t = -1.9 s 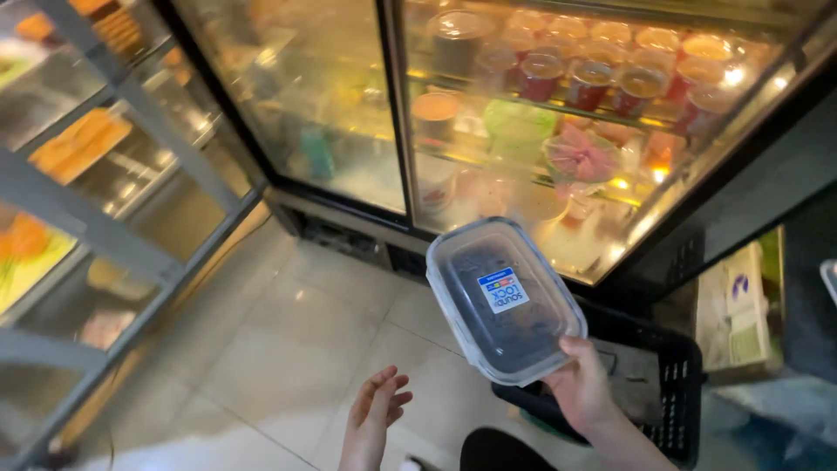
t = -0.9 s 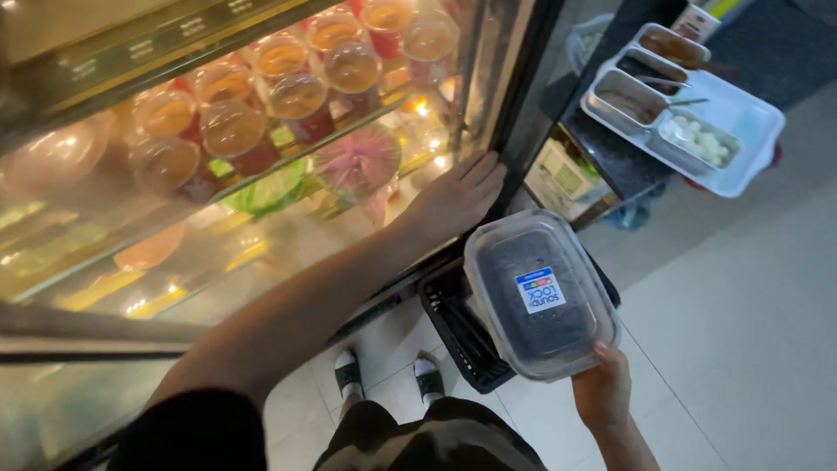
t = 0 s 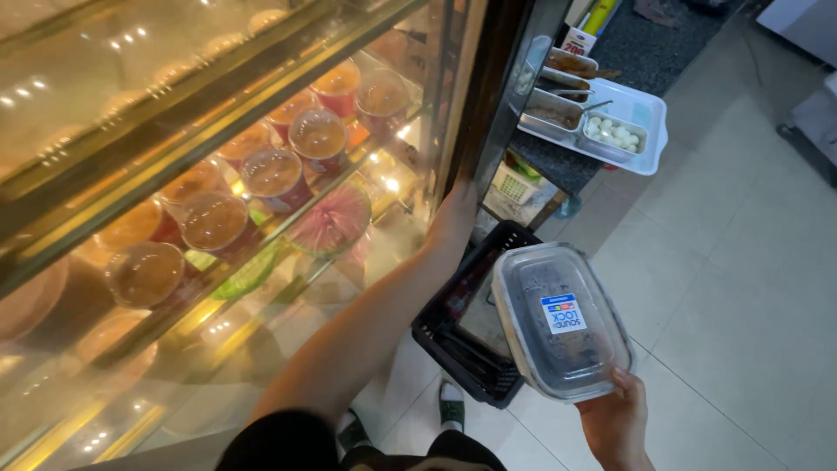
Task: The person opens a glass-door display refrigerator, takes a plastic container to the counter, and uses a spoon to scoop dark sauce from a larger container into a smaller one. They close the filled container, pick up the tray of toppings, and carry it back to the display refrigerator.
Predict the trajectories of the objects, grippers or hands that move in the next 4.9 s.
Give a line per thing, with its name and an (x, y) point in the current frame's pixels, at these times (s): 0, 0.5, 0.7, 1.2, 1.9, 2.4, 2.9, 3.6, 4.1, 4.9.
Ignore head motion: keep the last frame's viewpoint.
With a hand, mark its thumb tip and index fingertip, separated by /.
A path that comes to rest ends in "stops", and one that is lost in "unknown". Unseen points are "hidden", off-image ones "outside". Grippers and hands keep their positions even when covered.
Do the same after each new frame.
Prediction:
clear lidded plastic container with blue label: (562, 321) (489, 285) (465, 283) (437, 284) (393, 221) (396, 171) (388, 159) stops
sliding glass refrigerator door: (229, 229) (104, 289) (77, 406) hidden hidden hidden hidden hidden hidden hidden
green basket with pink plastic bag: (331, 220) (331, 220) (331, 220) (327, 229) (319, 267) (328, 264) (328, 255) (305, 278) (253, 282) (257, 242)
left hand: (442, 222)/(454, 200) (367, 348)/(355, 325) (375, 331)/(362, 329) (321, 254)/(328, 262) (311, 295)/(314, 305) (318, 301)/(321, 309) (324, 289)/(332, 293) (248, 312)/(248, 314) (272, 315)/(266, 309) (457, 284)/(458, 288)
right hand: (620, 371)/(588, 340) (545, 313)/(517, 297) (517, 307)/(489, 293) (482, 320)/(465, 300) (414, 260)/(414, 248) (392, 197)/(404, 199) (367, 207)/(391, 210) (351, 272)/(354, 256) (282, 275)/(291, 259) (613, 205)/(607, 207)

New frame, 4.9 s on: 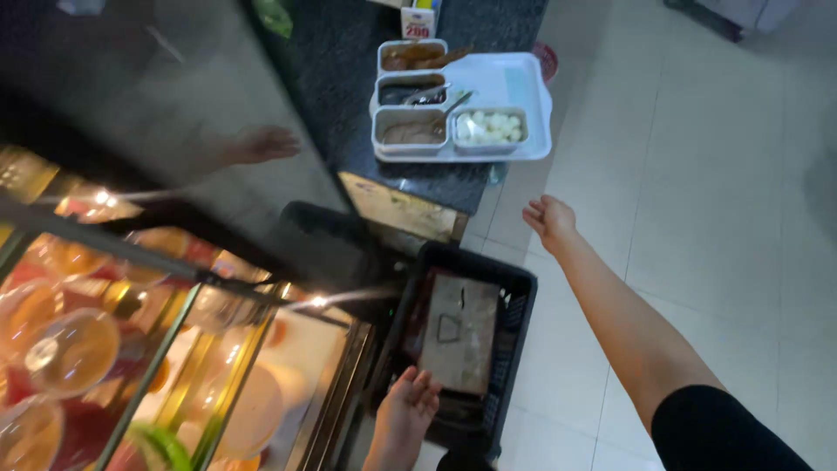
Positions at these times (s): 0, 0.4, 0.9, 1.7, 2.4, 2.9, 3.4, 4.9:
white tray of topping tins: (460, 105) (475, 93) (510, 111) (579, 247) outside outside outside outside
left hand: (404, 378)/(411, 371) (429, 382)/(424, 369) (445, 346)/(444, 334) (500, 336)/(490, 312) outside outside outside outside
right hand: (542, 197)/(538, 198) (537, 156)/(531, 149) (543, 209)/(537, 194) (645, 343)/(628, 315) outside/(610, 451) outside outside (44, 447)/(30, 438)

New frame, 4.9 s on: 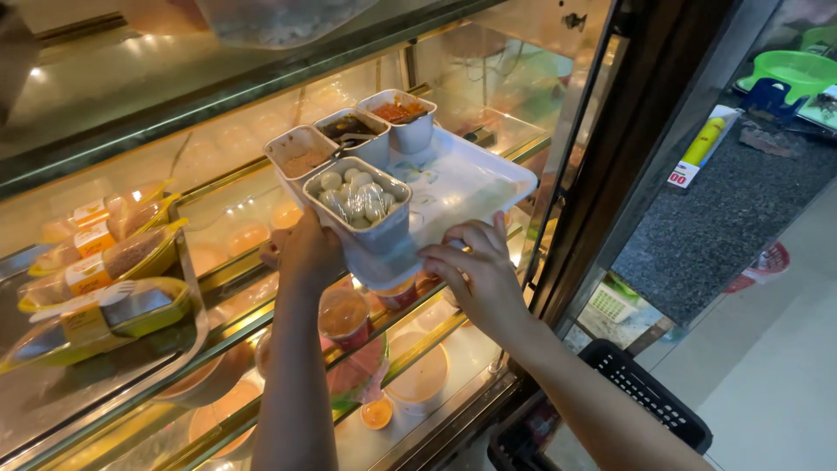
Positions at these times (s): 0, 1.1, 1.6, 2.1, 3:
sliding glass refrigerator door: outside outside outside outside (401, 348)
white tray of topping tins: (405, 190) (393, 151) (379, 168) (379, 168) hidden
left hand: (330, 230)/(321, 207) (341, 187)/(311, 154) outside outside (514, 385)/(481, 331)
right hand: (429, 269)/(425, 258) (429, 209)/(428, 190) (391, 313)/(390, 289) (343, 435)/(336, 419) (637, 401)/(624, 388)

